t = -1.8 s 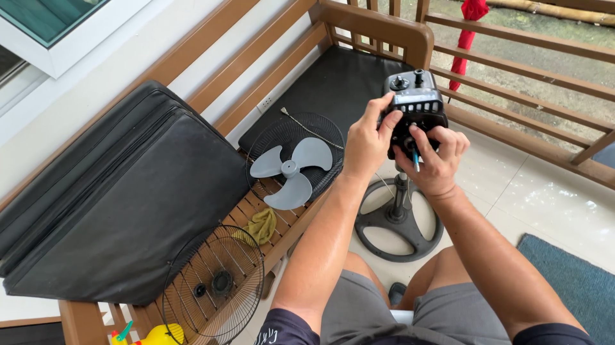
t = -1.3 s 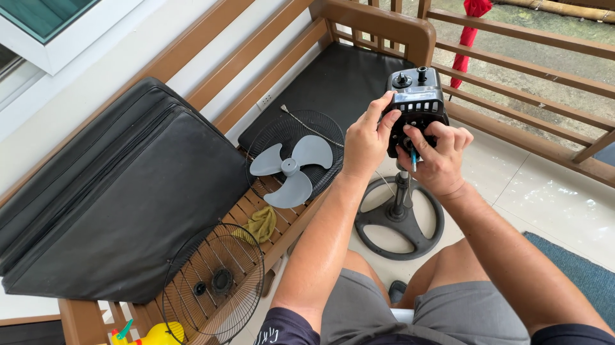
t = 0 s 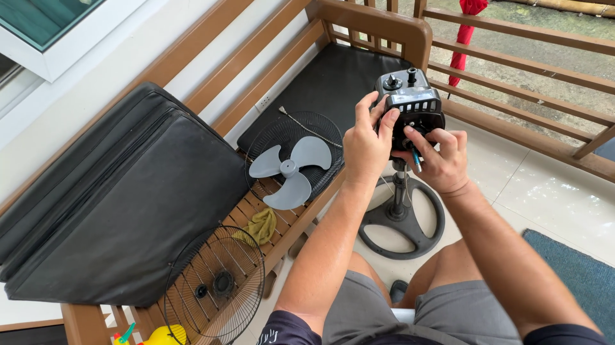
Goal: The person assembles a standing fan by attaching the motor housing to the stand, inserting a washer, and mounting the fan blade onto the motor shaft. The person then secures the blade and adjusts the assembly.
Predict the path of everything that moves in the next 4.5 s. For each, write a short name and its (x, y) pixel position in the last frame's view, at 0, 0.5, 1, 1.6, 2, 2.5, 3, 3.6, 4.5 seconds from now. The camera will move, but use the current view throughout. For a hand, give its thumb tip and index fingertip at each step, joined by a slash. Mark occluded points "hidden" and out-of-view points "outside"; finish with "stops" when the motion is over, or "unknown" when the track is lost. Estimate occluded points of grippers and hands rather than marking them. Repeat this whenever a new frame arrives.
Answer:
black motor housing of the standing fan: (410, 108) (411, 110) (410, 107) (411, 109) (411, 112) (410, 112) (409, 114) (412, 114) (398, 115)
left hand: (394, 109)/(375, 95) (396, 111)/(382, 102) (394, 109)/(378, 102) (396, 111)/(381, 105) (392, 113)/(379, 107) (388, 115)/(379, 105) (389, 118)/(379, 106) (391, 126)/(378, 101) (284, 184)/(274, 182)
right hand: (398, 151)/(407, 130) (397, 153)/(425, 129) (391, 149)/(427, 130) (388, 145)/(427, 135) (393, 159)/(436, 140) (406, 161)/(431, 142) (400, 153)/(414, 129) (422, 154)/(430, 128) (371, 239)/(372, 227)

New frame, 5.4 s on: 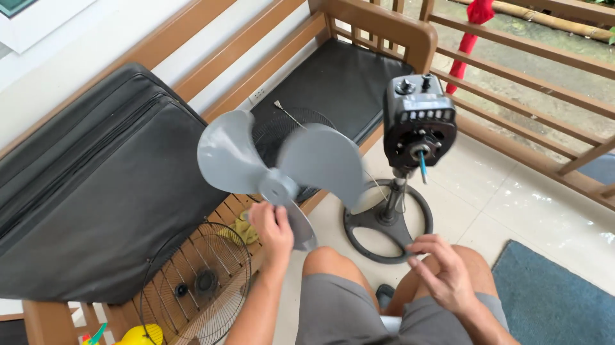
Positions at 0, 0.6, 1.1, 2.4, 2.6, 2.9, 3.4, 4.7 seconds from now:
gray three-blade fan propeller: (278, 187) (412, 219) (416, 339) (388, 220) (401, 213) (399, 206) (392, 212) (402, 223)
left hand: (285, 205)/(277, 200) (388, 241)/(381, 222) (384, 285)/(385, 280) (406, 235)/(408, 228) (423, 233)/(426, 224) (426, 231)/(433, 212) (421, 229)/(428, 210) (449, 249)/(444, 227)
right hand: (412, 260)/(412, 250) (451, 274)/(454, 243) outside/(433, 312) (446, 307)/(455, 302) (477, 296)/(503, 305) (472, 275)/(479, 269) (488, 279)/(487, 258) (512, 249)/(514, 235)

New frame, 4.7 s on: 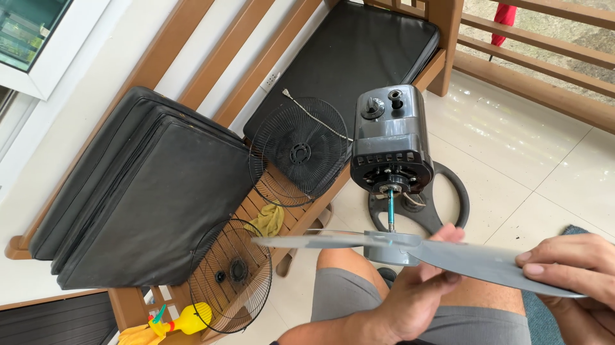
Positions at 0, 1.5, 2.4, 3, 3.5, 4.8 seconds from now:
gray three-blade fan propeller: (391, 247) (422, 207) (414, 194) (423, 198) (419, 184) (421, 185)
black motor housing of the standing fan: (390, 138) (390, 138) (390, 138) (397, 107) (411, 126) (445, 159)
left hand: (450, 270)/(454, 240) (392, 233)/(384, 197) (389, 216)/(383, 190) (406, 223)/(394, 188) (402, 211)/(385, 169) (406, 195)/(391, 154)
right hand: (526, 277)/(528, 262) (416, 232)/(428, 199) (431, 220)/(425, 191) (434, 235)/(474, 127) (429, 213)/(460, 120) (433, 233)/(443, 206)

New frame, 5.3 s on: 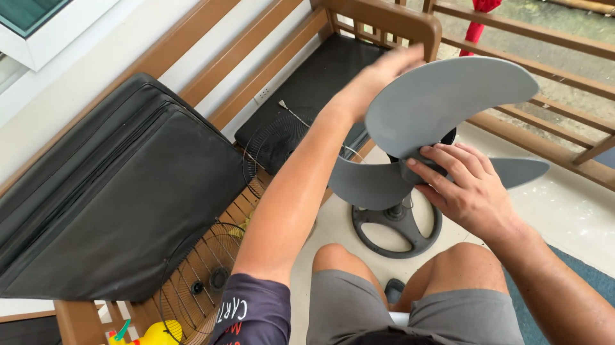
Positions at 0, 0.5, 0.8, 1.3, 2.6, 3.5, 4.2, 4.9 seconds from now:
gray three-blade fan propeller: (420, 168) (422, 164) (428, 163) (436, 168) (449, 192) (470, 178) (478, 183) (489, 178)
black motor housing of the standing fan: (444, 136) (401, 119) (409, 120) (409, 124) (399, 159) (385, 181) (368, 176) (369, 163)
left hand: (415, 65)/(425, 54) (416, 103)/(425, 97) (431, 99)/(424, 106) (433, 107)/(425, 108) (382, 158)/(355, 127) (399, 178)/(343, 141) (376, 177)/(360, 126) (380, 172)/(363, 123)
right hand: (418, 184)/(408, 161) (421, 183)/(424, 156) (422, 181)/(434, 153) (435, 188)/(442, 159) (455, 212)/(458, 185) (475, 206)/(488, 167) (484, 211)/(499, 159) (494, 206)/(504, 148)

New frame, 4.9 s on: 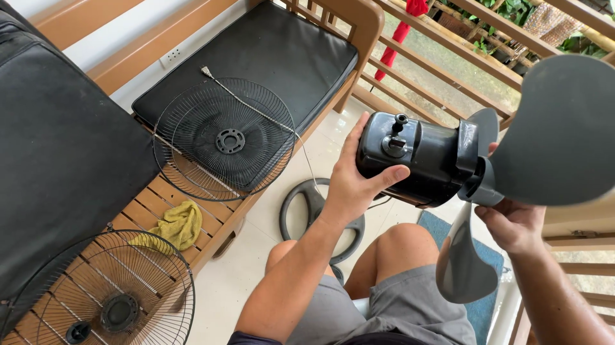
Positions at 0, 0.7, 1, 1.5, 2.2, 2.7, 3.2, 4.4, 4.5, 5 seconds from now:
gray three-blade fan propeller: (483, 182) (480, 183) (481, 188) (474, 187) (461, 177) (468, 181) (471, 187) stops
black motor housing of the standing fan: (418, 160) (414, 161) (410, 163) (408, 164) (404, 161) (407, 163) (407, 166) (403, 166) stops
left hand: (404, 172)/(365, 116) (402, 177)/(364, 118) (398, 177)/(363, 119) (394, 176)/(365, 120) (391, 176)/(358, 118) (392, 177)/(360, 119) (393, 180)/(361, 119) (388, 177)/(355, 119) stops
right hand: (485, 209)/(502, 153) (505, 175)/(495, 161) (500, 169)/(517, 141) (532, 192)/(523, 174) (484, 183)/(484, 163) (503, 192)/(506, 168) (478, 216)/(499, 177) (472, 218)/(500, 186) stops

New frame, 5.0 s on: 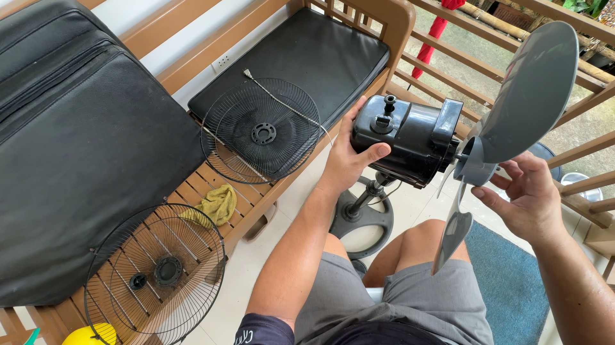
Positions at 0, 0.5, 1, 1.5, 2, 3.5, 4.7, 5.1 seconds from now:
gray three-blade fan propeller: (475, 161) (475, 160) (476, 160) (477, 160) (481, 162) (529, 168) (484, 169) (490, 170)
right hand: (477, 192)/(500, 158) (476, 191)/(501, 156) (476, 191)/(500, 155) (474, 191)/(501, 153) (476, 187)/(509, 155) (516, 182)/(545, 159) (482, 189)/(507, 161) (479, 192)/(509, 168)

